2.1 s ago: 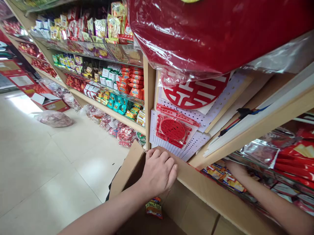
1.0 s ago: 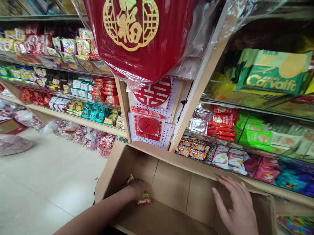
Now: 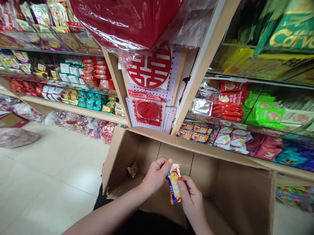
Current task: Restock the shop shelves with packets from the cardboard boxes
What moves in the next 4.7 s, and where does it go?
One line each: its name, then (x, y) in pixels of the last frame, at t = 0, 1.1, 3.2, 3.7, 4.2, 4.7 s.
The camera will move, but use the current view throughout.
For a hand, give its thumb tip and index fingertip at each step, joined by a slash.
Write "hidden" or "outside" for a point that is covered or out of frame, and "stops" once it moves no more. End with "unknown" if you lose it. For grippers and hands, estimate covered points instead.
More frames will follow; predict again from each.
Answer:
yellow and blue snack packet: (174, 184) (179, 177) hidden hidden hidden hidden
yellow and blue snack packet: (148, 180) (148, 180) (148, 180) (148, 180) (148, 180) (156, 183)
left hand: (174, 160)/(170, 170) (169, 160)/(165, 170) (146, 132)/(146, 134) (146, 132)/(145, 137) (146, 131)/(144, 135) (156, 190)/(159, 180)
right hand: (179, 181)/(175, 181) (191, 175)/(187, 178) unknown

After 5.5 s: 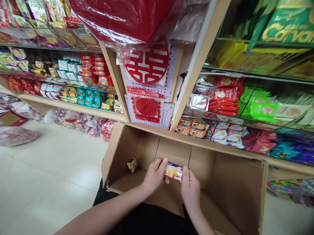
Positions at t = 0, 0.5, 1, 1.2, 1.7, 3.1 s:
yellow and blue snack packet: (174, 172) (176, 176) (180, 172) (179, 165) (180, 169) hidden
left hand: (169, 159)/(169, 168) (168, 163)/(168, 174) (180, 168)/(178, 162) (179, 162)/(176, 153) (177, 158)/(177, 158) (139, 133)/(133, 121)
right hand: (185, 168)/(179, 174) (189, 172)/(181, 176) (189, 173)/(184, 171) (180, 175)/(178, 169) (184, 174)/(181, 166) (206, 124)/(208, 127)

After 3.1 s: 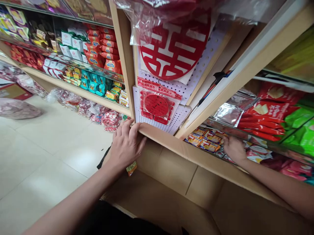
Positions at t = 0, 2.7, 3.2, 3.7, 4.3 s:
left hand: (145, 138)/(140, 123) (134, 138)/(135, 125) (134, 139)/(134, 125) (132, 144)/(134, 129) unknown

